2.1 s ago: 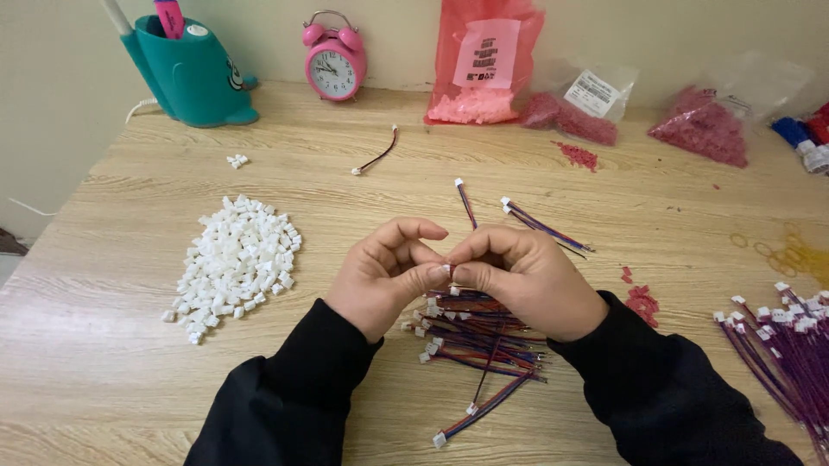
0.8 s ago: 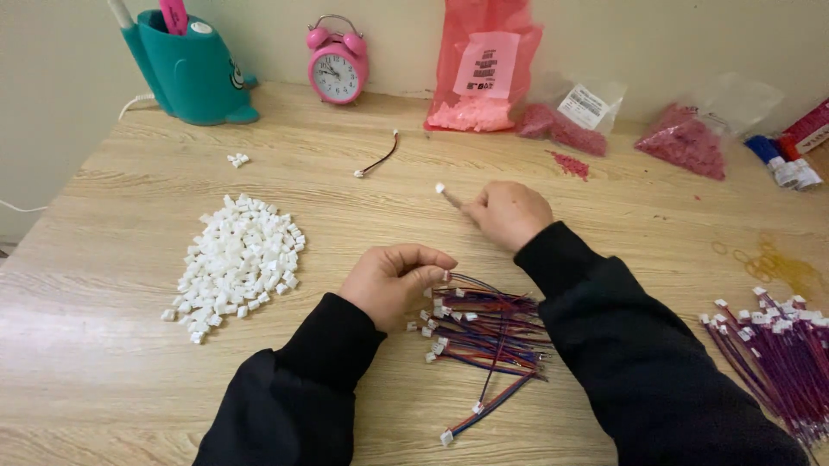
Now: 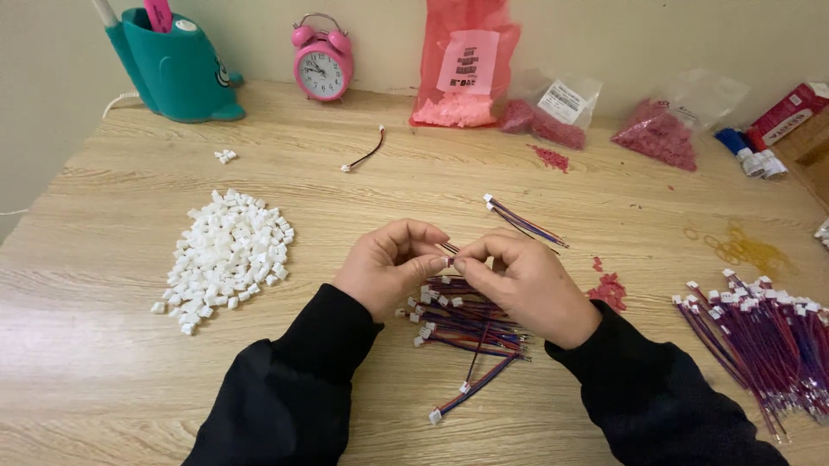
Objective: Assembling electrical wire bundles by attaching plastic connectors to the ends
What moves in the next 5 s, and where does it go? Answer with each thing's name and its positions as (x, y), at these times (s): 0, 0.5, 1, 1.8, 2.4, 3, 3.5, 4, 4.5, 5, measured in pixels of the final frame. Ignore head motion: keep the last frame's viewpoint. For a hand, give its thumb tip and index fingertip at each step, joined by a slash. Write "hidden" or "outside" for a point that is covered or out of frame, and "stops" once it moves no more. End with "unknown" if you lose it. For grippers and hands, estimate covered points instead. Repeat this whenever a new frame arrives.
short multicolored wire with white connector: (452, 251) (477, 237) (491, 277) (474, 248) (465, 235) (468, 242) (478, 246) (478, 249) (485, 246) (484, 261)
left hand: (451, 261)/(448, 238) (466, 283)/(459, 242) (445, 272)/(450, 265) (424, 251)/(422, 234) (428, 243)/(429, 227) (427, 242)/(424, 228) (434, 249)/(424, 231) (446, 257)/(442, 234) (453, 257)/(446, 219) (466, 276)/(462, 246)
right hand: (462, 265)/(455, 264) (470, 250)/(483, 258) (481, 307)/(479, 305) (593, 257)/(602, 264) (489, 263)/(479, 238) (437, 245)/(434, 239) (449, 249)/(441, 239) (453, 255)/(449, 253) (457, 252)/(454, 248) (462, 276)/(461, 268)

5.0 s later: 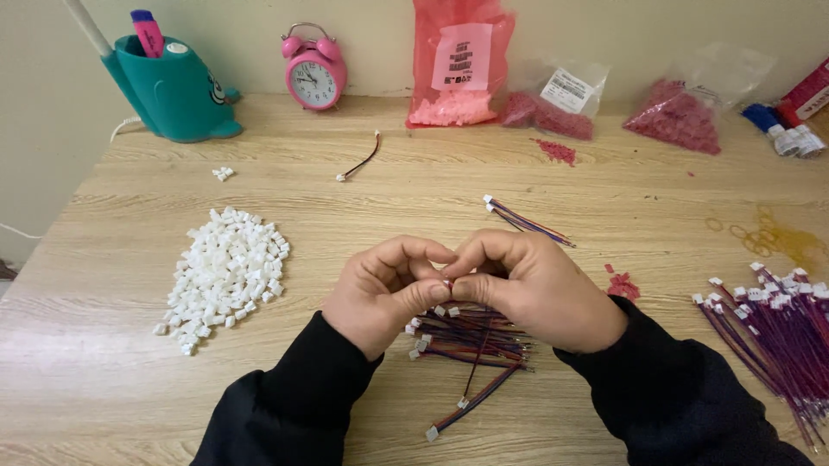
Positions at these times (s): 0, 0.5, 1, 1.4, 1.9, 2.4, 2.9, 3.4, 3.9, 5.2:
short multicolored wire with white connector: (457, 278) (460, 273) (456, 269) (454, 268) (410, 222) (421, 236) (421, 244) (420, 252) (420, 261) (477, 284)
left hand: (453, 288)/(449, 256) (444, 281)/(435, 238) (443, 271)/(439, 236) (426, 261)/(423, 231) (365, 219)/(360, 202) (362, 217)/(368, 223) (336, 244)/(347, 248) (261, 344)/(275, 343) (374, 252)/(386, 251) (439, 284)/(433, 265)
right hand: (447, 289)/(447, 281) (436, 281)/(433, 274) (438, 273)/(435, 267) (438, 267)/(428, 262) outside (650, 259)/(642, 251) (593, 269)/(608, 293) unknown

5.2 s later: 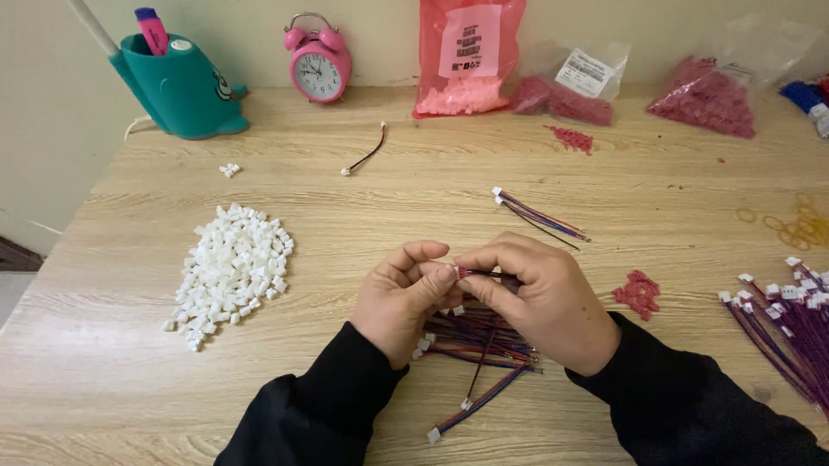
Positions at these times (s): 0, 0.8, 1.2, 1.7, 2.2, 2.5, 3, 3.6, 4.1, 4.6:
short multicolored wire with white connector: (488, 273) (478, 288) (470, 297) (488, 274) (488, 285) (488, 285) hidden hidden hidden hidden
short multicolored wire with white connector: (536, 220) (536, 220) (536, 220) (532, 215) (521, 219) (510, 225) (478, 229) (458, 217) (470, 226) (466, 229)
short multicolored wire with white connector: (541, 215) (541, 215) (541, 215) (537, 211) (522, 224) (512, 228) (562, 229) stops
left hand: (449, 274)/(442, 254) (448, 288)/(443, 254) (464, 309)/(466, 280) (440, 263)/(442, 255) (429, 248)/(429, 229) (439, 249)/(441, 228) (439, 240)/(441, 224) (416, 236)/(415, 217) (414, 229)/(419, 224) (414, 230)/(422, 222)
right hand: (462, 280)/(457, 269) (469, 294)/(449, 283) (469, 309)/(467, 307) (534, 230)/(546, 212) (537, 215)/(545, 217) (515, 226)/(521, 223) (536, 225)/(534, 224) (649, 321)/(651, 309) (650, 317)/(652, 309) (680, 284)/(679, 285)

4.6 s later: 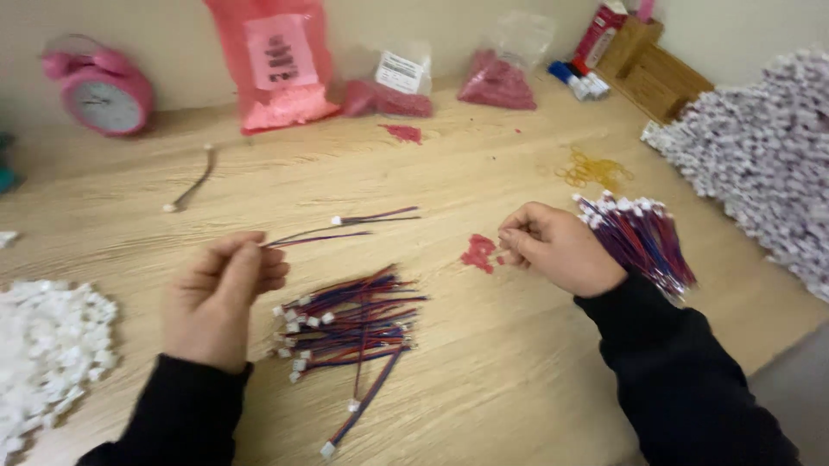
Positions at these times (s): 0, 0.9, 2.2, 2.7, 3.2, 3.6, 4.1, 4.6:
short multicolored wire with white connector: (315, 236) (295, 243) (291, 258) (307, 271) (309, 274) (297, 269) (297, 265) (316, 244)
left hand: (256, 251)/(264, 240) (277, 253)/(275, 242) (282, 259)/(274, 243) (295, 276)/(283, 245) (297, 276)/(293, 243) (277, 270)/(266, 232) (299, 269)/(294, 229) (275, 257)/(275, 244)
right hand: (504, 235)/(504, 236) (300, 247)/(286, 242) (274, 256)/(277, 258) (286, 286)/(285, 279) (283, 285)/(290, 282) (279, 275)/(275, 280) (293, 269)/(290, 272) (337, 230)/(334, 224)

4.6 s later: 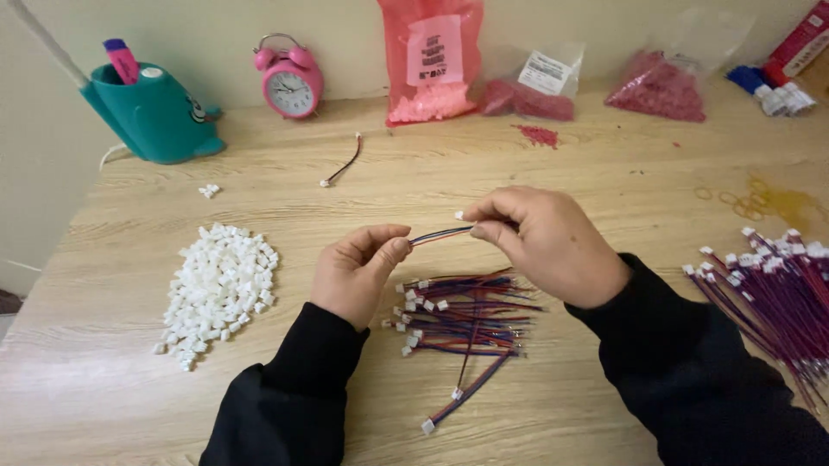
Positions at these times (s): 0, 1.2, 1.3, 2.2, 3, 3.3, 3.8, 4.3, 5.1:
short multicolored wire with white connector: (443, 233) (459, 259) (459, 259) (459, 259) (459, 259) (459, 259) hidden hidden hidden
short multicolored wire with white connector: (469, 215) (492, 221) (497, 222) (483, 273) (471, 240) (474, 236) (430, 245) (435, 244) (456, 248)
right hand: (471, 224)/(469, 218) (503, 214)/(513, 218) (510, 210)/(519, 214) (506, 282)/(518, 282) (636, 274)/(634, 273) (578, 245)/(576, 240) (436, 265)/(428, 245) (437, 255)/(431, 241) (429, 256)/(424, 244)

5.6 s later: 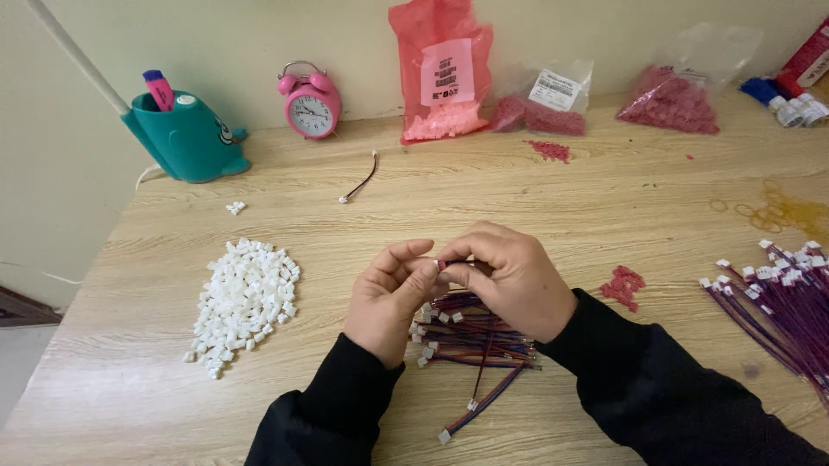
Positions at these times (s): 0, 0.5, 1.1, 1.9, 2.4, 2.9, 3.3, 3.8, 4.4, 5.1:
small bunch of red and blue wires with white connectors: (471, 334) (471, 334) (471, 334) (471, 334) (471, 334) (471, 334) (471, 334) (491, 313) (466, 313) (448, 291)
left hand: (430, 266)/(428, 248) (423, 263)/(434, 273) (421, 259)/(428, 276) (430, 268)/(431, 287) (433, 268)/(436, 284) (425, 258)/(434, 269) (444, 283)/(427, 244) (473, 358)/(459, 280) outside/(118, 442) outside
right hand: (440, 266)/(437, 259) (438, 266)/(431, 257) (436, 270)/(431, 263) (442, 279)/(438, 279) (444, 267)/(440, 269) (458, 269)/(451, 263) (619, 290)/(621, 265) (611, 309)/(635, 249) (545, 333)/(542, 285) (445, 313)/(440, 271)

